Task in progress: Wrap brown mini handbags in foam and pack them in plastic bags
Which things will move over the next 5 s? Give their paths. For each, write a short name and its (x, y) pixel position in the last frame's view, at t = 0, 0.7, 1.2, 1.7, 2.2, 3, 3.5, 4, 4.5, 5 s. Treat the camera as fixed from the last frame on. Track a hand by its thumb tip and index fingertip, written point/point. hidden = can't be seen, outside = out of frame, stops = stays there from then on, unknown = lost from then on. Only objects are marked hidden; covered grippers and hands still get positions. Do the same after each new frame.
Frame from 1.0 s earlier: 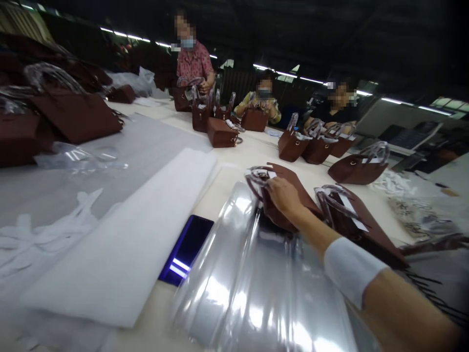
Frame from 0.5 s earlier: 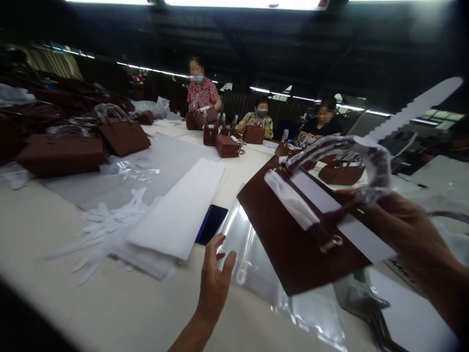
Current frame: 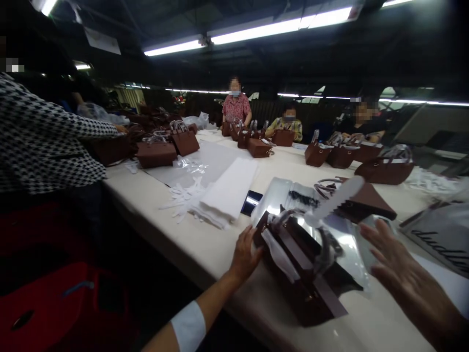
brown mini handbag: (304, 269) (270, 277) (279, 272) (333, 267) (395, 301) (289, 279) (284, 280) (273, 234) stops
white foam sheet: (233, 186) (230, 184) (230, 185) (247, 171) (277, 243) (293, 215) (291, 215) (297, 218) (294, 218) (291, 203)
left hand: (260, 246)/(254, 228) (229, 212)/(230, 209) (225, 198)/(222, 199) (233, 206)/(236, 197) (269, 325)/(278, 328) (262, 322)/(268, 318) (261, 335)/(266, 317) unknown
right hand: (347, 256)/(369, 220) (232, 300)/(229, 283) (237, 320)/(226, 302) (405, 233)/(401, 241) outside (313, 246)/(315, 254) (302, 263)/(310, 262) (376, 226)/(354, 219) (323, 187)/(319, 185) (301, 188)/(295, 186)

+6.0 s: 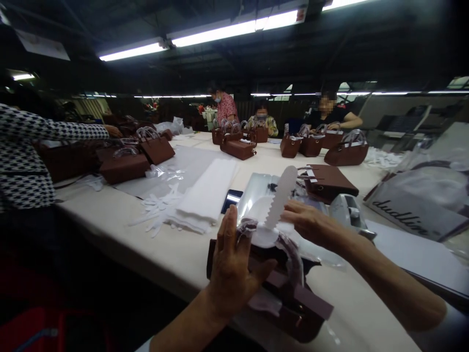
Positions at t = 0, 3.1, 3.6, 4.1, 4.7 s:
brown mini handbag: (271, 288) (272, 266) (277, 255) (277, 252) (273, 250)
white foam sheet: (260, 210) (295, 199) (282, 268) (281, 261) (280, 252)
left hand: (273, 259)/(255, 220) (259, 288)/(255, 290) (269, 255)/(272, 254) (269, 255)/(271, 254) (321, 191)/(304, 188)
right hand: (288, 219)/(274, 227) (304, 245)/(302, 237) (295, 230)/(296, 238) (292, 292)/(284, 275) (299, 272)/(288, 267)

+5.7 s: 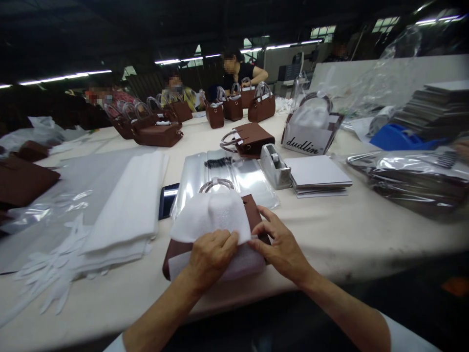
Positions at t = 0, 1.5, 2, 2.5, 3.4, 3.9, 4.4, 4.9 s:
brown mini handbag: (216, 240) (213, 236) (213, 234) (213, 232) (208, 237) (211, 237) (212, 237) (206, 242)
white foam sheet: (213, 227) (210, 230) (210, 225) (210, 220) (204, 231) (206, 232) (207, 233) (205, 239)
piece of clear tape: hidden hidden hidden (285, 175) (243, 241) (242, 263) hidden hidden
left hand: (236, 241)/(237, 236) (236, 263)/(247, 256) unknown
right hand: (251, 241)/(254, 237) (280, 200)/(276, 194) unknown

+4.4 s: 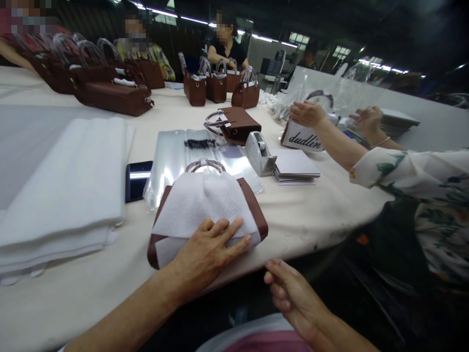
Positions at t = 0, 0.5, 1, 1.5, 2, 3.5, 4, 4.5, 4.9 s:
brown mini handbag: (207, 217) (207, 220) (211, 226) (205, 226) (205, 220) hidden hidden (208, 220) (201, 214)
white foam sheet: (204, 212) (205, 218) (209, 225) (201, 226) (201, 216) hidden hidden (208, 220) (200, 210)
piece of clear tape: hidden hidden hidden hidden hidden (269, 152) (272, 163) (270, 163) (178, 236)
left hand: (233, 250)/(250, 240) (235, 268)/(246, 260) (163, 258)/(158, 254) (166, 237)/(167, 238) (165, 236)/(167, 236) unknown
right hand: (267, 255)/(271, 262) (185, 213)/(176, 195) (179, 229)/(170, 209) (179, 237)/(154, 232) (188, 249)/(158, 253) (269, 146)/(269, 150) (276, 162)/(275, 165) (272, 161)/(271, 164) (169, 233)/(168, 239)

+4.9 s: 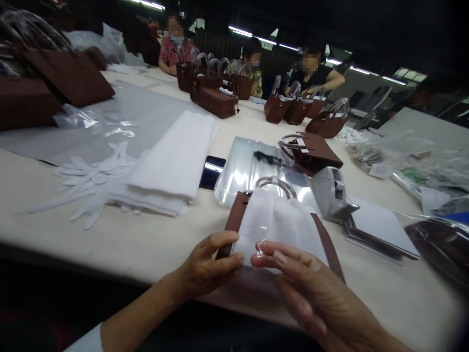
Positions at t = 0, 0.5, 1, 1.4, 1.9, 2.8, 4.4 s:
brown mini handbag: (282, 237) (279, 241) (282, 239) (283, 243) (285, 243) (286, 242) (298, 289)
white foam sheet: (282, 233) (279, 237) (282, 237) (285, 242) (283, 242) (284, 242) (297, 288)
piece of clear tape: (260, 248) (246, 258) (247, 264) (246, 281) (252, 281) (249, 274) hidden
left hand: (232, 268)/(243, 260) (235, 269)/(241, 264) (236, 266)/(245, 261) (235, 271)/(252, 263) (230, 270)/(249, 277) (229, 271)/(248, 275) (270, 312)/(292, 272)
right hand: (275, 250)/(260, 250) (254, 252)/(245, 264) (264, 257)/(251, 260) (269, 273)/(255, 273) (280, 322)/(273, 308) (258, 311)/(245, 295) (262, 200)/(260, 186)

